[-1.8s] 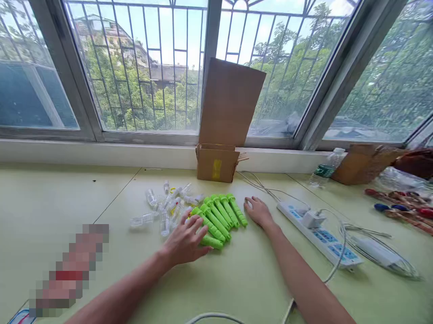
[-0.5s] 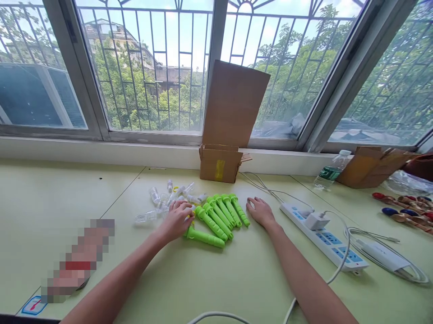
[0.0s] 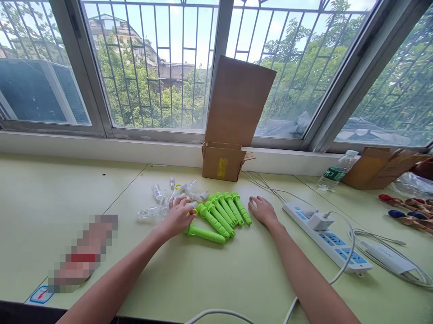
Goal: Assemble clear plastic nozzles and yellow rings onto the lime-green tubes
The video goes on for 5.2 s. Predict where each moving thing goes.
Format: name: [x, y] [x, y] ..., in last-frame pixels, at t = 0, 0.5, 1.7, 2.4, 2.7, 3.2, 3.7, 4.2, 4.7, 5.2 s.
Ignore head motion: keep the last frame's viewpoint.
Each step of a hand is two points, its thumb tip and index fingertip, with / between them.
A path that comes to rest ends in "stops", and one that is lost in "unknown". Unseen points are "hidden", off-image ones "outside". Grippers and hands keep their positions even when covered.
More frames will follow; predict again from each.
bunch of yellow rings: [194, 211] [192, 212] [194, 213] [195, 213] [194, 214] [193, 209] [166, 189] [161, 193] [168, 188] [171, 190]
left hand: [193, 215]/[192, 218] [194, 216]/[187, 218] [191, 209]/[194, 210] [192, 211]/[194, 212] [192, 211]/[193, 211] [189, 206]/[189, 211] [163, 190]/[166, 188] [157, 192]/[159, 192] [167, 188]/[165, 193] [168, 193]/[166, 196]

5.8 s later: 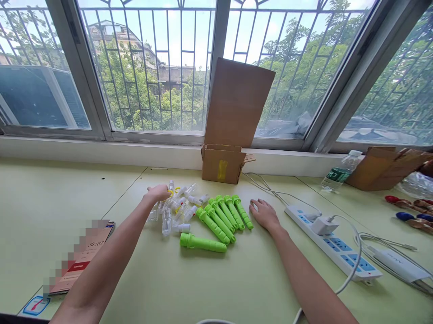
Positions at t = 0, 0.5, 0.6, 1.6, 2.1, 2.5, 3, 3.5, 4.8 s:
bunch of yellow rings: [170, 193] [170, 193] [170, 193] [167, 187] [158, 178] [160, 183] [164, 190] hidden [175, 191]
left hand: [169, 195]/[166, 199] [169, 196]/[165, 199] [169, 196]/[165, 199] [169, 192]/[168, 194] [160, 180]/[161, 184] [163, 185]/[163, 187] [166, 193]/[165, 194] unknown

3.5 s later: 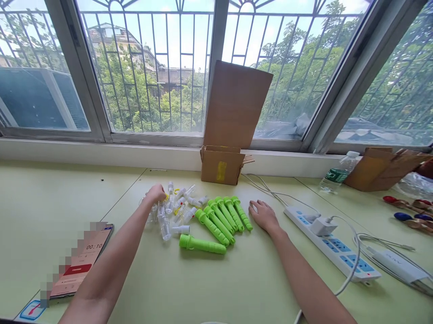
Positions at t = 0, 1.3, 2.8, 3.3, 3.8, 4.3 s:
bunch of yellow rings: hidden [174, 192] [177, 200] [179, 209] stops

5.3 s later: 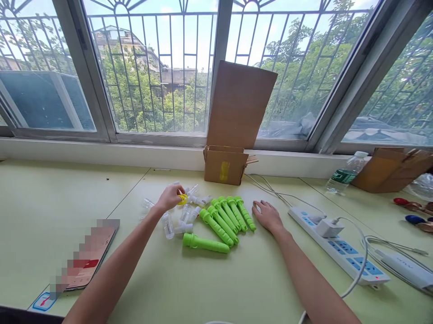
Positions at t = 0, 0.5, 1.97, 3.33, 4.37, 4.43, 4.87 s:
bunch of yellow rings: [183, 199] [199, 202] [184, 183] [162, 190] [158, 192] [157, 192] [155, 199]
left hand: [178, 199]/[184, 197] [194, 204]/[195, 207] [182, 183]/[183, 180] [166, 192]/[166, 193] [158, 192]/[156, 191] [158, 193]/[155, 191] [154, 198]/[154, 196]

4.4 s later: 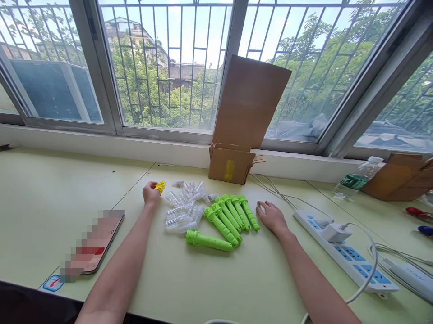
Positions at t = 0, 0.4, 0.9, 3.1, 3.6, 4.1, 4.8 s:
bunch of yellow rings: [160, 187] [159, 193] [158, 194] [149, 195] [152, 194] stops
left hand: [161, 187]/[158, 186] [157, 192]/[158, 190] [157, 196]/[156, 192] [157, 189]/[152, 186] [152, 197]/[154, 193] stops

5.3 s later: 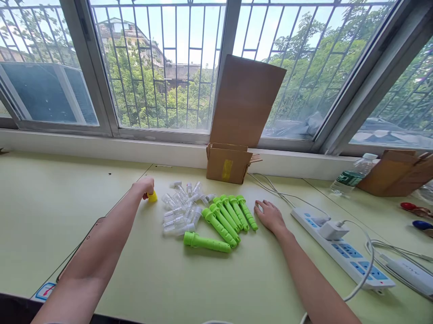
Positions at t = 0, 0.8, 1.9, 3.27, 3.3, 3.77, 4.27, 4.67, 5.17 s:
single yellow ring: hidden hidden hidden hidden hidden hidden hidden [182, 175] [195, 191]

